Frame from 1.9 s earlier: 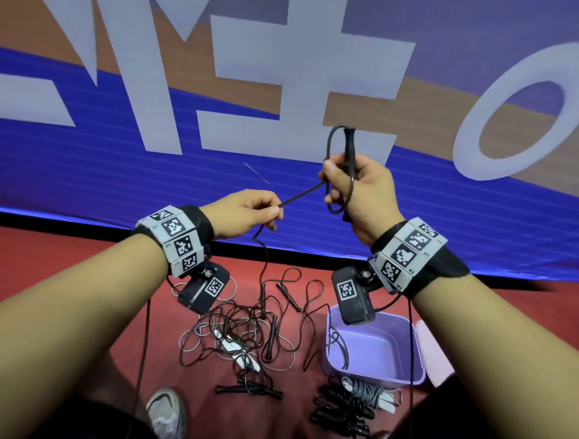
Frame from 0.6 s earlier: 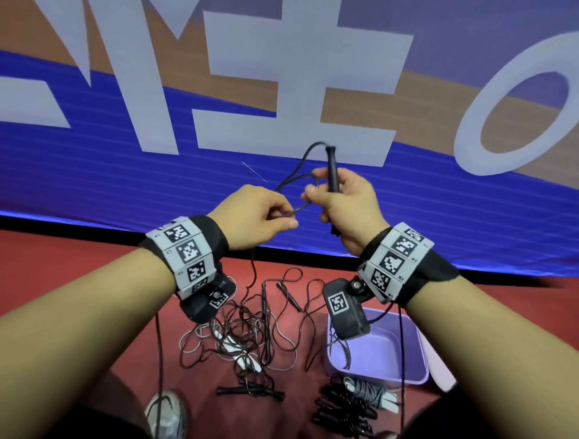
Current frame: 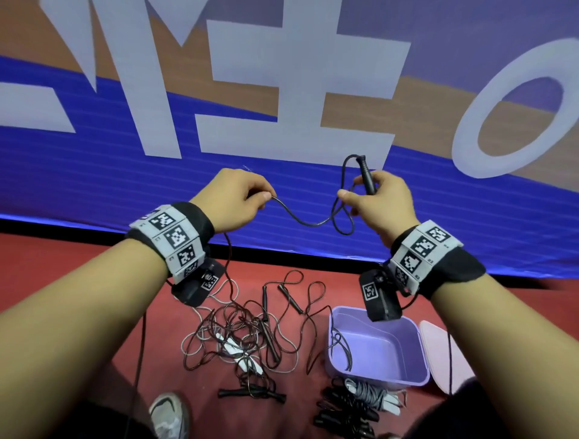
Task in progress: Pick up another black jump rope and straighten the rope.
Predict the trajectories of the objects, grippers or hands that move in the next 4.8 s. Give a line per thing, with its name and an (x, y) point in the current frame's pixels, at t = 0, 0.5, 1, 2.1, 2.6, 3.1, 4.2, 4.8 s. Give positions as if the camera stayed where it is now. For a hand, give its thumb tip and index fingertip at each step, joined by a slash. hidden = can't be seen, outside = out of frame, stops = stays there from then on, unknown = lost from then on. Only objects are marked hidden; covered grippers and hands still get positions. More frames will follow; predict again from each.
black jump rope: (366, 177) (309, 186) (409, 140) (354, 169) (380, 193) (310, 203) (301, 208) (388, 154)
left hand: (267, 190)/(273, 197) (287, 195)/(281, 194) (247, 212)/(244, 230) (268, 215)/(263, 223) (252, 211)/(249, 223) (290, 204)/(283, 215) (285, 208)/(277, 214) (256, 213)/(254, 228)
right hand: (338, 189)/(353, 185) (296, 199)/(298, 201) (385, 153)/(386, 156) (335, 184)/(337, 175) (360, 209)/(367, 201) (297, 215)/(300, 221) (290, 216)/(300, 227) (367, 155)/(373, 174)

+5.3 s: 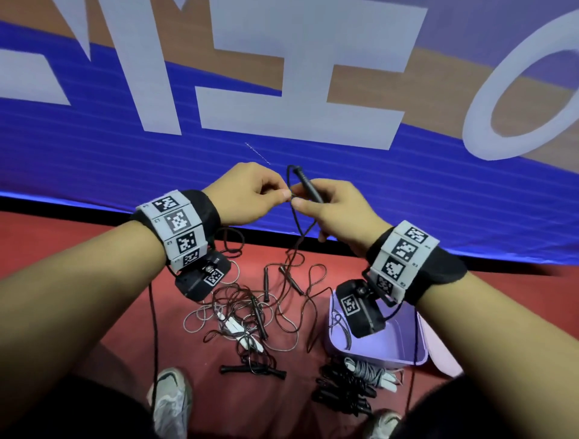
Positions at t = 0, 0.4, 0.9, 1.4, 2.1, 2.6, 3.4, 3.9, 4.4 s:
black jump rope: (309, 186) (357, 150) (369, 168) (309, 195) (382, 163) (307, 188) (334, 183) (367, 142) (362, 165)
left hand: (288, 189)/(286, 202) (266, 200)/(260, 210) (264, 180)/(268, 194) (293, 194)/(291, 205) (261, 197)/(258, 210) (292, 197)/(286, 196) (289, 190)/(289, 199) (285, 202)/(266, 214) (274, 184)/(272, 202)
right hand: (295, 201)/(293, 195) (341, 158)/(340, 168) (354, 190)/(360, 179) (296, 206)/(299, 206) (374, 178)/(368, 168) (291, 197)/(304, 204) (319, 200)/(316, 190) (345, 148)/(351, 156) (343, 181)/(344, 169)

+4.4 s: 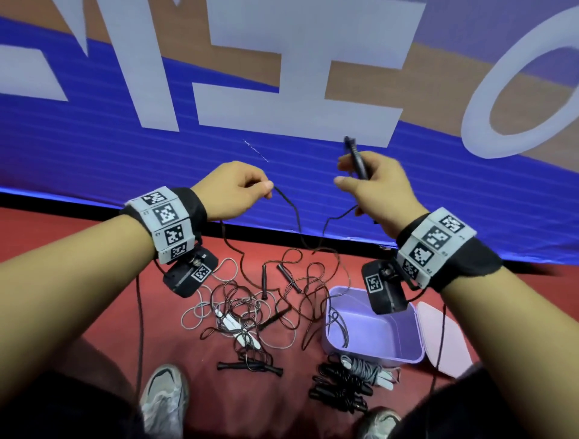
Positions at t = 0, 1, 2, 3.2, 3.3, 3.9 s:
black jump rope: (357, 161) (380, 163) (418, 124) (370, 135) (376, 135) (382, 138)
left hand: (269, 180)/(267, 198) (253, 187)/(250, 206) (260, 202)/(252, 218) (256, 188)/(261, 188) (249, 186)/(255, 187) (279, 216)/(276, 208)
right hand: (339, 178)/(340, 166) (357, 180)/(364, 170) (394, 130)/(393, 132) (348, 139)/(346, 148) (353, 137)/(353, 147) (361, 141)/(364, 146)

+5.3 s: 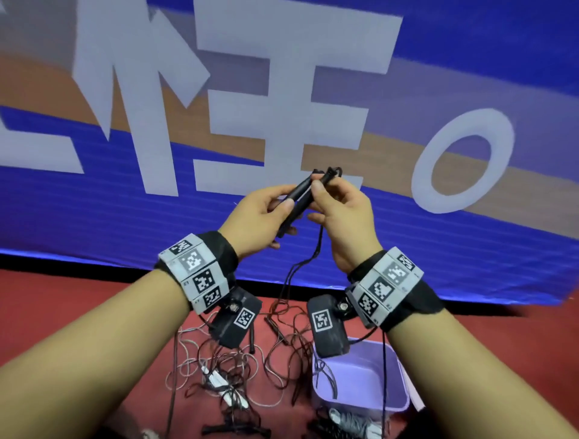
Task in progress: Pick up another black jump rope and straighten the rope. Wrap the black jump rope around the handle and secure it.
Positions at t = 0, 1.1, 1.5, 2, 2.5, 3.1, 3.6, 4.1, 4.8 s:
black jump rope: (303, 197) (323, 98) (297, 99) (294, 83) (261, 87) (294, 96) (288, 101) (287, 103) (302, 176)
left hand: (291, 199)/(305, 186) (305, 105)/(318, 110) (282, 106)/(282, 119) (268, 90)/(278, 100) (247, 103)/(255, 111) (275, 117)/(292, 133) (277, 114)/(285, 141) (272, 113)/(281, 132) (285, 168)/(270, 192)
right hand: (316, 184)/(310, 181) (351, 81)/(340, 87) (319, 89)/(306, 99) (323, 106)/(312, 102) (307, 123)/(297, 107) (289, 124)/(279, 121) (280, 137)/(268, 128) (276, 149)/(288, 152) (283, 195)/(292, 191)

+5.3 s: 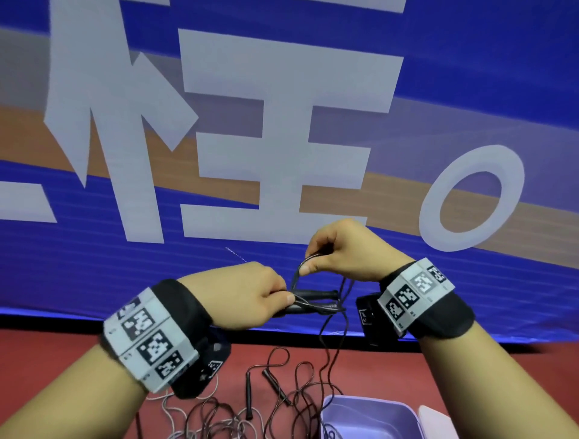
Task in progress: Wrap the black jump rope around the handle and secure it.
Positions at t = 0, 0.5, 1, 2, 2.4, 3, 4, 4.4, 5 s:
black jump rope: (308, 301) (267, 226) (274, 222) (271, 249) (259, 207) (289, 255) (260, 211) (288, 243) (293, 260)
left hand: (293, 294)/(269, 313) (252, 223)/(250, 249) (261, 210)/(268, 238) (260, 239)/(252, 269) (241, 199)/(256, 228) (278, 237)/(276, 273) (237, 201)/(247, 230) (277, 231)/(273, 262) (278, 254)/(262, 279)
right hand: (297, 271)/(309, 265) (281, 236)/(257, 227) (274, 256)/(262, 260) (284, 245)/(275, 251) (273, 241)/(261, 223) (294, 265)/(300, 275) (283, 243)/(293, 240) (296, 260)/(304, 272) (311, 245)/(320, 254)

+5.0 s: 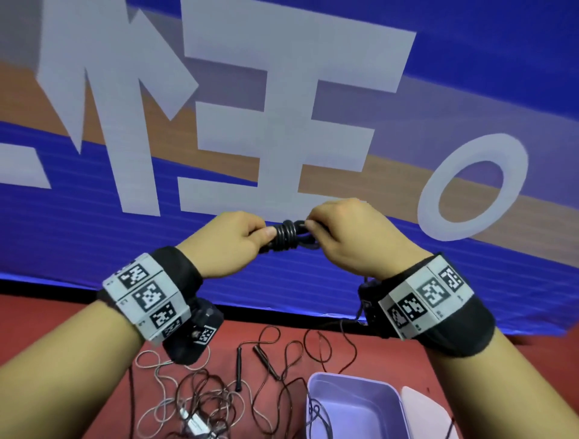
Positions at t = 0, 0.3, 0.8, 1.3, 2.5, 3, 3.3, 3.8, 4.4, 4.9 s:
black jump rope: (288, 235) (264, 187) (287, 242) (285, 248) (288, 297) (276, 267) (264, 222) (280, 223) (285, 317) (261, 240)
left hand: (274, 228)/(256, 252) (239, 179)/(246, 209) (269, 223)/(255, 253) (269, 237)/(251, 259) (283, 267)/(257, 290) (270, 257)/(256, 266) (250, 211)/(239, 228) (254, 213)/(254, 230) (282, 295)/(262, 301) (245, 231)/(241, 248)
right hand: (307, 220)/(316, 231) (292, 210)/(289, 208) (293, 257)/(298, 265) (301, 231)/(296, 237) (284, 283)/(298, 284) (281, 248)/(277, 252) (274, 236)/(264, 223) (261, 260)/(252, 278) (273, 290)/(293, 278) (263, 262)/(255, 253)

